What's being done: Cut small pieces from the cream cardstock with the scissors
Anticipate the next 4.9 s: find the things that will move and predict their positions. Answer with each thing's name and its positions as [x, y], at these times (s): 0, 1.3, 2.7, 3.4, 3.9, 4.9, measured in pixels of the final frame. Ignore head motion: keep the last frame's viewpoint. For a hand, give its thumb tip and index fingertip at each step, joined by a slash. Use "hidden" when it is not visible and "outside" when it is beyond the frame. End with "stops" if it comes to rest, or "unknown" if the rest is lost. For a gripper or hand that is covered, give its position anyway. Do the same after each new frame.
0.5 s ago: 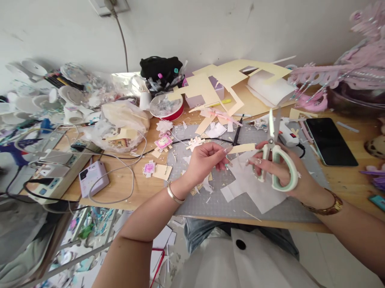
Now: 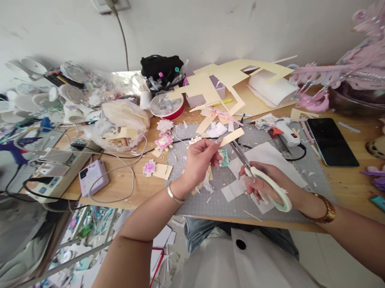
pale green-handled scissors: [259, 178] [256, 176] [255, 176] [255, 176] [254, 176] [260, 167]
small cream cardstock strip: [232, 137] [236, 142] [236, 143] [237, 143] [237, 143] [228, 144]
left hand: [223, 138]/[214, 153] [227, 143]/[219, 156] [228, 143]/[219, 158] [229, 145]/[220, 158] [228, 144]/[220, 158] [227, 142]/[221, 154]
right hand: [239, 184]/[241, 179] [240, 186]/[243, 179] [238, 184]/[242, 179] [237, 183]/[242, 179] [238, 182]/[242, 180] [244, 169]/[247, 168]

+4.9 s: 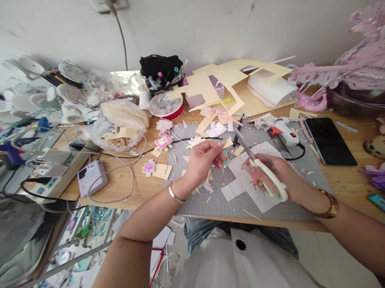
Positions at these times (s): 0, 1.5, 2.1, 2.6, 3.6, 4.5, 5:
small cream cardstock strip: [228, 143] [221, 143] [242, 152] [244, 149] [239, 156] [224, 152] [224, 151]
left hand: [227, 141]/[220, 153] [220, 143]/[219, 149] [222, 163]/[217, 149] [223, 154]/[227, 152] [224, 158]/[234, 158] [235, 158]/[225, 149] [234, 156]/[225, 148]
right hand: [243, 168]/[246, 167] [233, 149]/[231, 138] [247, 150]/[241, 152] [256, 152]/[246, 153] [251, 166]/[244, 168] [268, 138]/[266, 133] [277, 135]/[288, 128]

